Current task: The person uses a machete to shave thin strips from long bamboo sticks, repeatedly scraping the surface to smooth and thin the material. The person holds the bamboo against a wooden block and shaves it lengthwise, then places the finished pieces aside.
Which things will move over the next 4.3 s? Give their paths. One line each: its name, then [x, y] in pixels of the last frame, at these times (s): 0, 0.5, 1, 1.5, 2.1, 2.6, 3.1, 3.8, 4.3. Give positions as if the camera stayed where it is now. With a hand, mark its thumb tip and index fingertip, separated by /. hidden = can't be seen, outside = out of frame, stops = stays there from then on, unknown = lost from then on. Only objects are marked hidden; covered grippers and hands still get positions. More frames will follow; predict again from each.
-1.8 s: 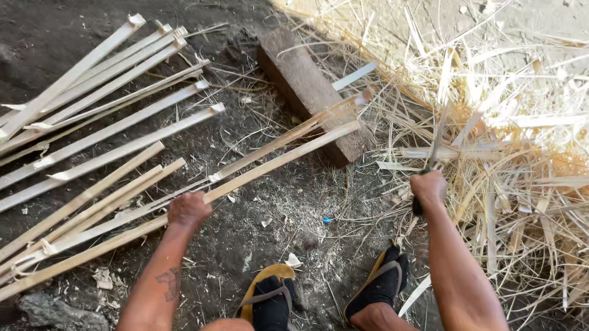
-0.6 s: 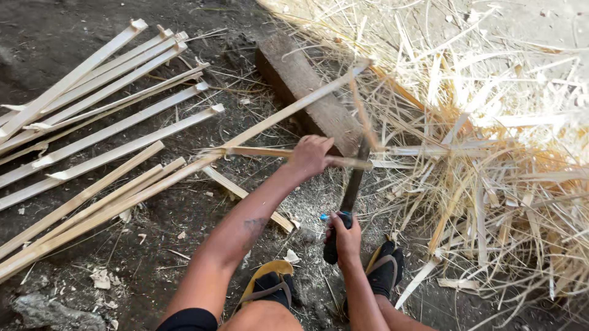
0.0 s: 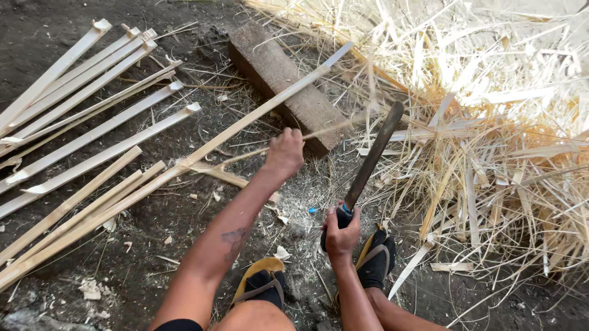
machete with black handle: [363, 177] [337, 175] [338, 181] [348, 181] [421, 172] [346, 180] [317, 157] [362, 136] [371, 129]
long bamboo slat: [179, 168] [175, 170] [185, 201] [185, 201] [212, 186] [230, 152] [271, 151] [379, 90] [368, 95]
thin bent bamboo offcut: [274, 148] [251, 154] [406, 27] hidden hidden hidden hidden hidden hidden
left hand: [304, 143]/[297, 142] [287, 153]/[287, 151] [434, 21]/[445, 21] [349, 153]/[371, 140] [223, 179]/[220, 177] [197, 191]/[176, 158] [270, 159]/[259, 132] [279, 163]/[266, 165] [259, 182]/[245, 188]
right hand: [332, 210]/[340, 205] [326, 203]/[332, 205] [320, 208]/[325, 209] [332, 203]/[335, 205] [400, 179]/[409, 180] [329, 201]/[341, 194] [326, 203]/[338, 181] [397, 176]/[397, 154] [378, 164]/[391, 161]

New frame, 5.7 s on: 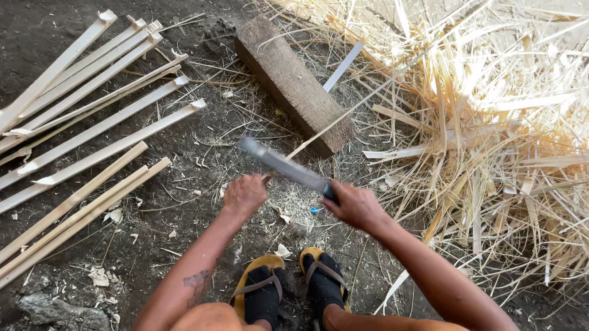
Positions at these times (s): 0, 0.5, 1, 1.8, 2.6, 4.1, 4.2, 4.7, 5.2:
machete with black handle: [296, 173] [292, 153] [310, 147] [399, 105] [301, 143] [300, 156] [279, 175] [280, 170] [302, 143]
long bamboo slat: [373, 94] [367, 91] [363, 98] [359, 105] [361, 88] [377, 78] [374, 79] [370, 81] [354, 90]
left hand: [258, 181]/[252, 193] [245, 180]/[240, 191] [232, 186]/[228, 195] [185, 215]/[172, 227] [241, 186]/[235, 188] [246, 173]/[240, 184] [247, 173]/[244, 182] [250, 175]/[247, 188] [212, 193]/[207, 200]
right hand: [327, 196]/[337, 189] [308, 201]/[320, 200] [327, 185]/[338, 187] [397, 135]/[412, 140] [322, 177]/[334, 176] [318, 190]/[328, 186] [308, 202]/[317, 189] [312, 193]/[321, 187] [331, 181]/[340, 177]

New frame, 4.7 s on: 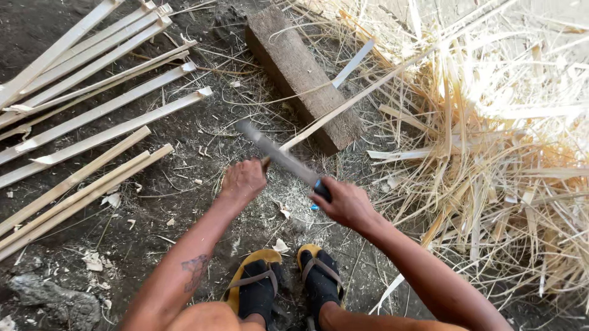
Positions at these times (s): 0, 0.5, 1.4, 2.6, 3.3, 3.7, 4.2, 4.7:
machete with black handle: [289, 164] [312, 138] [303, 156] [334, 133] [303, 154] [293, 161] [359, 123] [381, 119]
long bamboo slat: [387, 79] [369, 87] [399, 85] [382, 96] [351, 111] [330, 113] [337, 122] [299, 136]
left hand: [256, 167]/[253, 180] [217, 182]/[212, 189] [263, 169]/[255, 182] [239, 179]/[229, 193] [257, 166]/[251, 176] [230, 176]/[221, 185] [262, 165]/[256, 163] [225, 176]/[215, 182]
right hand: [319, 190]/[328, 184] [340, 178]/[348, 175] [326, 192]/[334, 192] [350, 170]/[362, 170] [334, 186]/[342, 181] [326, 194]/[333, 183] [363, 167]/[375, 168] [381, 154]/[393, 154]

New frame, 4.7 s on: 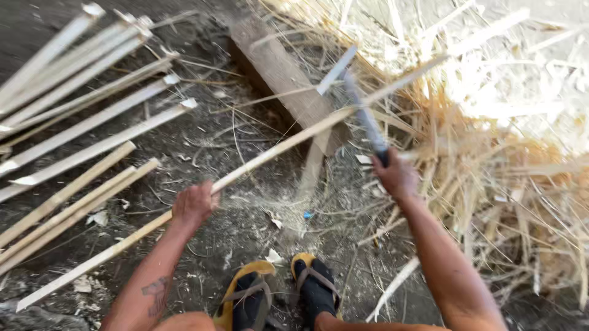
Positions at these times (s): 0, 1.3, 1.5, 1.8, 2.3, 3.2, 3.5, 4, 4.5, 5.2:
machete with black handle: [368, 121] [331, 142] [293, 161] [289, 167] [322, 138] [281, 179] [280, 178] [303, 153] [287, 176] [391, 116]
long bamboo slat: [290, 143] [259, 170] [263, 170] [267, 169] [246, 178] [291, 163] [282, 167] [287, 164] [287, 161] [242, 180]
left hand: [218, 186]/[208, 192] [255, 178]/[245, 187] [262, 179]/[256, 192] [259, 181]/[254, 191] [229, 195]/[222, 203] [268, 189]/[265, 193] [265, 188]/[263, 193] [262, 188]/[261, 192] [254, 191]/[248, 201] [192, 209]/[186, 213]
right hand: [370, 156]/[382, 156] [342, 184]/[351, 184] [319, 196]/[327, 188] [320, 199]/[330, 193] [348, 176]/[355, 172] [317, 209]/[327, 200] [317, 209]/[326, 195] [322, 196]/[331, 192] [319, 206]/[330, 196] [396, 148]/[410, 148]

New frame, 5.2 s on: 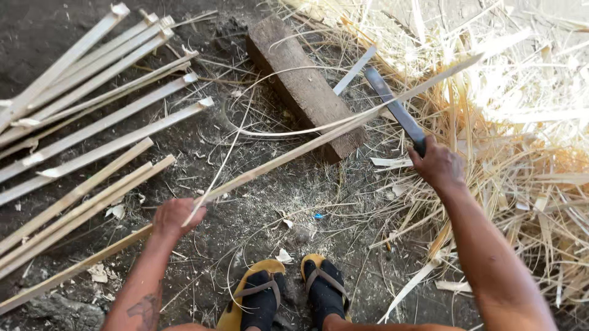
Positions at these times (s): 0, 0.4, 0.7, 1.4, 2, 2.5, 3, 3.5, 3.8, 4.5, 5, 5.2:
machete with black handle: [399, 113] [292, 173] [292, 174] [367, 113] [322, 146] [365, 124] [364, 114] [305, 161] [322, 146] [415, 110] [445, 112] [404, 114]
long bamboo slat: [248, 176] [289, 161] [287, 159] [258, 165] [256, 169] [257, 164] [249, 172] [260, 174] [251, 180] [203, 195] [196, 198] [208, 188]
left hand: [199, 203]/[193, 207] [263, 173]/[261, 182] [259, 172]/[257, 185] [227, 188]/[219, 188] [250, 178]/[252, 179] [279, 164]/[272, 166] [236, 185]/[229, 193] [277, 171]/[276, 177] [271, 171]/[268, 179] [207, 193]/[197, 210] [190, 201]/[183, 212] [230, 179]/[222, 186]
right hand: [404, 145]/[418, 146] [326, 203]/[334, 185] [326, 203]/[338, 196] [379, 153]/[393, 153] [352, 181]/[361, 180] [372, 159]/[384, 161] [373, 153]/[388, 149] [343, 183]/[354, 177] [341, 182]/[354, 178] [412, 142]/[428, 145] [434, 136]/[444, 142] [407, 153]/[418, 156]

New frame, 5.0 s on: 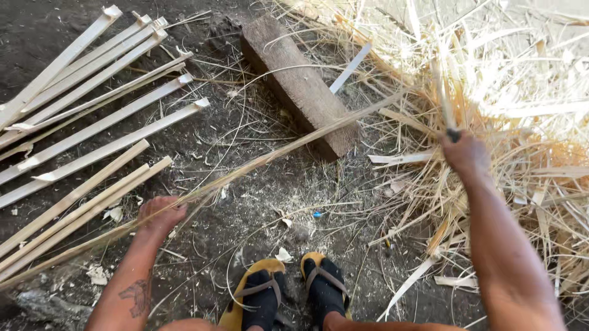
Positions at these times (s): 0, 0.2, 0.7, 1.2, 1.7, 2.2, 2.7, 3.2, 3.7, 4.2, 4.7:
machete with black handle: [446, 109] [404, 111] [355, 126] [392, 98] [418, 102] [323, 145] [312, 165] [314, 161] [367, 141] [375, 131] [315, 163]
long bamboo slat: [193, 195] [206, 186] [238, 177] [212, 191] [201, 198] [244, 184] [241, 187] [230, 178] [216, 179] [215, 173] [250, 176]
left hand: [188, 198]/[180, 210] [228, 176]/[220, 183] [246, 171]/[243, 179] [218, 191]/[212, 195] [207, 193]/[199, 202] [269, 171]/[263, 180] [266, 171]/[260, 184] [229, 182]/[225, 187] [207, 182]/[207, 182] [209, 178]/[206, 183] [277, 166]/[269, 175]
right hand: [434, 134]/[445, 139] [407, 151]/[418, 153] [361, 169]/[373, 169] [395, 141]/[408, 144] [419, 136]/[433, 137] [338, 192]/[350, 188] [341, 195]/[350, 189] [349, 197]/[356, 190] [387, 174]/[399, 169] [390, 168]/[401, 167] [343, 198]/[353, 195]

